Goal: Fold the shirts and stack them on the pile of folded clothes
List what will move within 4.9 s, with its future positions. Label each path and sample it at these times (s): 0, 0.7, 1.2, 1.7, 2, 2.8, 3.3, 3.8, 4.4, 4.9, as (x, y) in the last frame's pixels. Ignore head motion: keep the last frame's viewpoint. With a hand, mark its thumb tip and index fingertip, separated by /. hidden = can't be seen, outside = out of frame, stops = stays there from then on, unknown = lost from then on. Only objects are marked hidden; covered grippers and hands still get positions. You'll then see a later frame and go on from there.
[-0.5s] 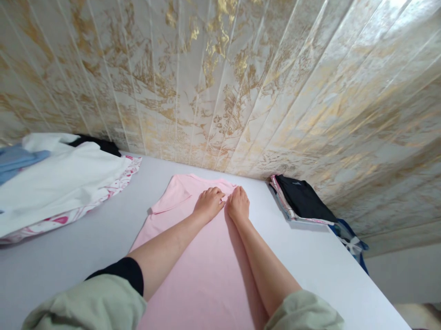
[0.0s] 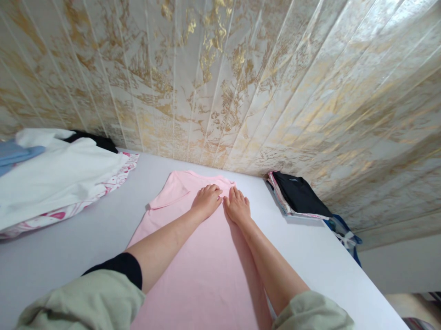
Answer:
pink T-shirt: (201, 246) (190, 249) (189, 254) (191, 260) (195, 257) (197, 258) (200, 250) (200, 253) (187, 260) (178, 259)
left hand: (221, 199)/(224, 194) (193, 197)/(185, 181) (186, 195)/(182, 184) (189, 194)/(191, 191) (240, 223)/(241, 218) (228, 209)/(230, 212) (248, 211)/(239, 204) (242, 209)/(237, 206) (219, 198)/(220, 203) (214, 203)/(214, 190)
right hand: (226, 197)/(231, 188) (225, 197)/(232, 188) (225, 196)/(230, 188) (260, 219)/(258, 210) (245, 226)/(240, 213) (267, 279)/(267, 282) (261, 282)/(264, 288) (264, 284)/(262, 289) (240, 289)/(236, 278) (217, 298)/(206, 285)

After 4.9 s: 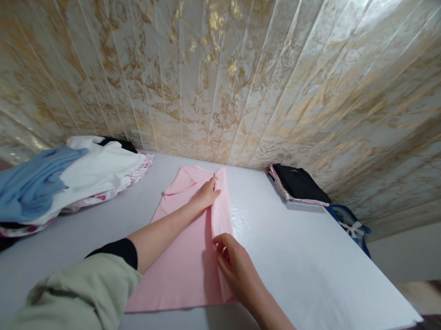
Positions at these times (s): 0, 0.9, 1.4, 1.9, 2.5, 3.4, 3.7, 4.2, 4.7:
left hand: (218, 191)/(218, 180) (221, 205)/(226, 199) (219, 212)/(219, 198) (220, 213)/(220, 198) (212, 204)/(218, 194) (211, 204)/(219, 197) (211, 202)/(219, 193) (167, 189)/(162, 189) (175, 193)/(178, 189)
right hand: (221, 254)/(213, 245) (222, 250)/(214, 231) (216, 192)/(219, 184) (218, 177)/(223, 171) (217, 224)/(218, 207) (210, 251)/(210, 224) (199, 256)/(205, 226) (191, 204)/(186, 201) (176, 181)/(180, 185)

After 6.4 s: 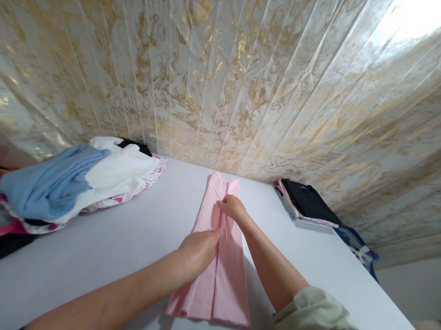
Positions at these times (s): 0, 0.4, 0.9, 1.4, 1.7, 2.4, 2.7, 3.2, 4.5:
left hand: (212, 247)/(223, 238) (211, 252)/(221, 234) (218, 257)/(223, 246) (212, 232)/(222, 225) (217, 236)/(221, 219) (205, 321)/(208, 309) (206, 313)/(206, 320) (213, 312)/(212, 322) (211, 236)/(217, 234)
right hand: (218, 203)/(222, 206) (221, 203)/(220, 205) (221, 203)/(220, 202) (224, 240)/(222, 224) (220, 248)/(222, 225) (232, 329)/(224, 308) (227, 316)/(222, 317) (228, 318)/(225, 322) (212, 274)/(212, 243)

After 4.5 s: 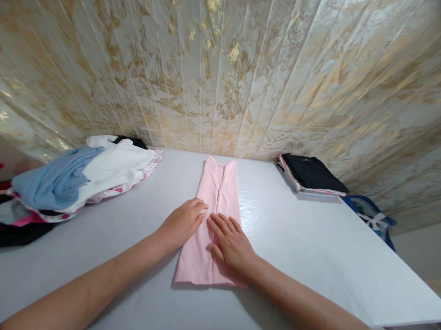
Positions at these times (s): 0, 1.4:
left hand: (203, 213)/(210, 212) (212, 173)/(213, 164)
right hand: (208, 246)/(207, 220) (220, 173)/(222, 165)

